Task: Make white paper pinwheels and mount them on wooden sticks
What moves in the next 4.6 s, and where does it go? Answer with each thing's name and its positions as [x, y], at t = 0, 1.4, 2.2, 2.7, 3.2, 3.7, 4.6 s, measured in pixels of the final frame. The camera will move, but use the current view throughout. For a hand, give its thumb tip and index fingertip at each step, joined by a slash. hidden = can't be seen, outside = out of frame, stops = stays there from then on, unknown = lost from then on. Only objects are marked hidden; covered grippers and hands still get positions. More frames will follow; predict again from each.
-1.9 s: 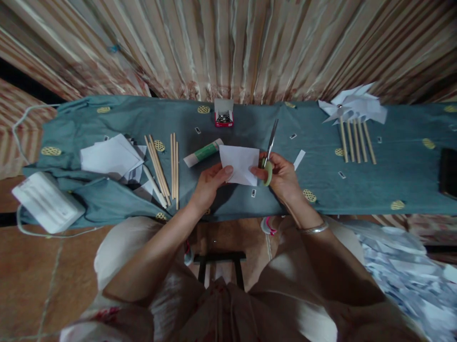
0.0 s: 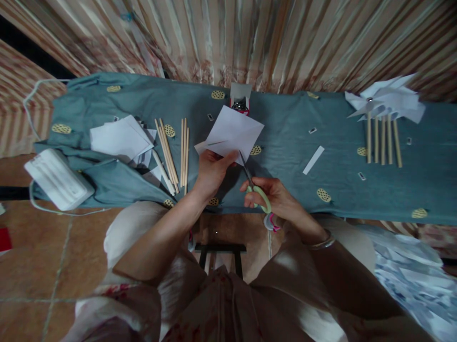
green-handled scissors: [251, 182] [252, 180] [252, 181] [253, 181] [253, 181] [253, 180] [283, 162]
left hand: [241, 152]/[235, 151] [241, 153]/[235, 152] [242, 156]/[236, 159] [244, 158]/[238, 162] [245, 158]/[237, 163] [244, 157]/[237, 160] [239, 151]/[234, 146]
right hand: [241, 200]/[245, 194] [240, 198]/[244, 192] [240, 196]/[245, 193] [240, 196]/[246, 194] [240, 193]/[246, 194] [240, 194]/[246, 194] [271, 168]/[267, 166]

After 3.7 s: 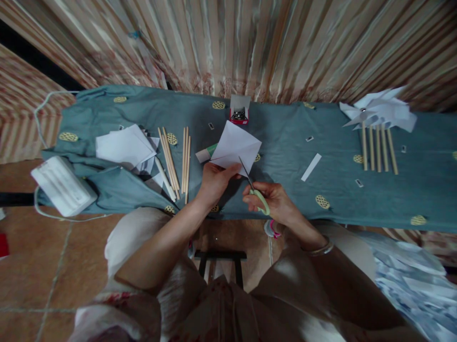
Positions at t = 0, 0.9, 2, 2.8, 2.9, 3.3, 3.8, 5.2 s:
white paper square: [236, 148] [235, 148] [265, 164] [249, 157] [243, 158] [222, 141] stops
green-handled scissors: [252, 187] [281, 170] [305, 147] [285, 150] [281, 150] [255, 172] [245, 185] [245, 186]
left hand: [243, 165]/[237, 167] [239, 159]/[234, 155] [248, 175]/[243, 181] [247, 163]/[246, 169] [240, 158]/[240, 161] [216, 142]/[220, 147] stops
right hand: [240, 201]/[246, 200] [269, 175]/[266, 173] [279, 154]/[286, 149] [263, 150]/[270, 148] [260, 150]/[265, 149] [251, 172]/[242, 177] [234, 197]/[236, 198] [232, 202]/[238, 197]

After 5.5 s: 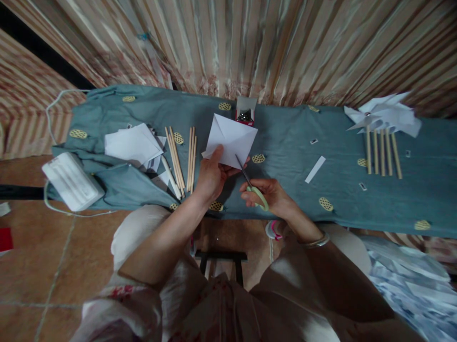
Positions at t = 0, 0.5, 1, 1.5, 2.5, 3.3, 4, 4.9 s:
white paper square: [231, 142] [232, 143] [234, 144] [235, 146] [234, 146] [227, 140] [258, 170] [255, 161]
green-handled scissors: [251, 185] [250, 184] [250, 183] [251, 184] [250, 183] [255, 188] [291, 161] [287, 158]
left hand: [225, 143]/[231, 145] [227, 144]/[233, 148] [230, 144]/[234, 149] [231, 144]/[236, 150] [231, 145]/[236, 150] [224, 141]/[227, 141] [258, 168]/[252, 171] [260, 168]/[259, 171]
right hand: [238, 198]/[243, 195] [237, 198]/[242, 195] [237, 197]/[243, 195] [236, 196]/[243, 195] [236, 196]/[245, 195] [246, 201]/[249, 201] [268, 172]/[275, 164] [265, 164]/[272, 162]

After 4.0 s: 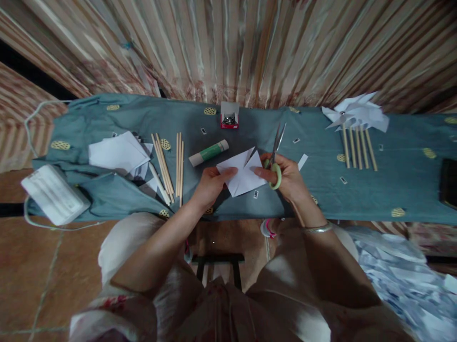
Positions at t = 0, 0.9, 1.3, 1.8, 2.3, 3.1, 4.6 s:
white paper square: [243, 172] [240, 163] [232, 157] [214, 147] [219, 149] [218, 151] [223, 154]
green-handled scissors: [273, 161] [269, 159] [268, 161] [241, 188] stops
left hand: [242, 170]/[238, 173] [244, 170]/[245, 173] [226, 157]/[229, 160] [210, 143]/[219, 148] [214, 146]/[224, 151] [215, 147]/[224, 153] [218, 155]/[227, 154]
right hand: [252, 174]/[259, 165] [249, 165]/[256, 163] [249, 165]/[253, 163] [234, 198]/[235, 198] [230, 198]/[235, 201] [230, 199]/[236, 199] [228, 200]/[237, 198]

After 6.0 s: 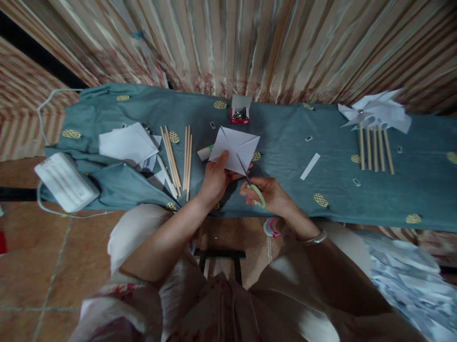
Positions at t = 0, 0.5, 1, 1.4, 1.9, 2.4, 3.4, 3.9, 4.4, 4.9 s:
white paper square: [234, 151] [232, 152] [251, 173] [252, 172] [250, 171] stops
green-handled scissors: [250, 183] [283, 174] [295, 168] stops
left hand: [229, 149]/[238, 151] [228, 150]/[232, 149] [258, 186]/[264, 194] [249, 192]/[256, 183] [244, 191]/[248, 181] [238, 194]/[240, 184] [239, 176]/[246, 164] [237, 174]/[241, 164] stops
right hand: [236, 195]/[244, 194] [278, 183]/[286, 169] [301, 174]/[302, 167] [260, 168]/[266, 150] [254, 165]/[260, 148] [263, 162]/[262, 149] [256, 184]/[243, 175] [259, 188]/[245, 178] [260, 185]/[248, 174] [261, 184]/[248, 176]

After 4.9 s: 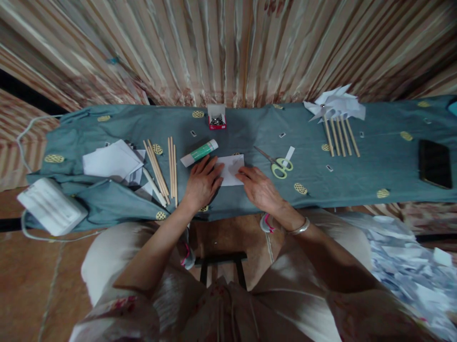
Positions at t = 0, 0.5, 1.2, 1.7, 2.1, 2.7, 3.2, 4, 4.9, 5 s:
green and white glue stick: [199, 153] [199, 153] [199, 153] [199, 153] [199, 153] [200, 154] [219, 148] [247, 151] stops
white glue stick cap: [187, 161] [187, 161] [187, 161] [187, 161] [187, 161] [188, 161] [205, 161] hidden [197, 171] [197, 171]
left hand: [221, 178]/[223, 166] [220, 178]/[222, 166] [221, 180]/[223, 166] [219, 181]/[223, 168] [212, 189]/[221, 182] [196, 163]/[194, 152] [215, 158]/[217, 157] [205, 164]/[210, 154] [231, 192]/[231, 178] [231, 192]/[231, 178]
right hand: [245, 182]/[233, 177] [250, 189]/[239, 186] [232, 163]/[240, 145] [241, 156]/[240, 146] [245, 155]/[240, 147] [239, 153]/[236, 144] [220, 154]/[221, 154] [246, 138]/[239, 152] [231, 160]/[239, 164] [230, 160]/[240, 164]

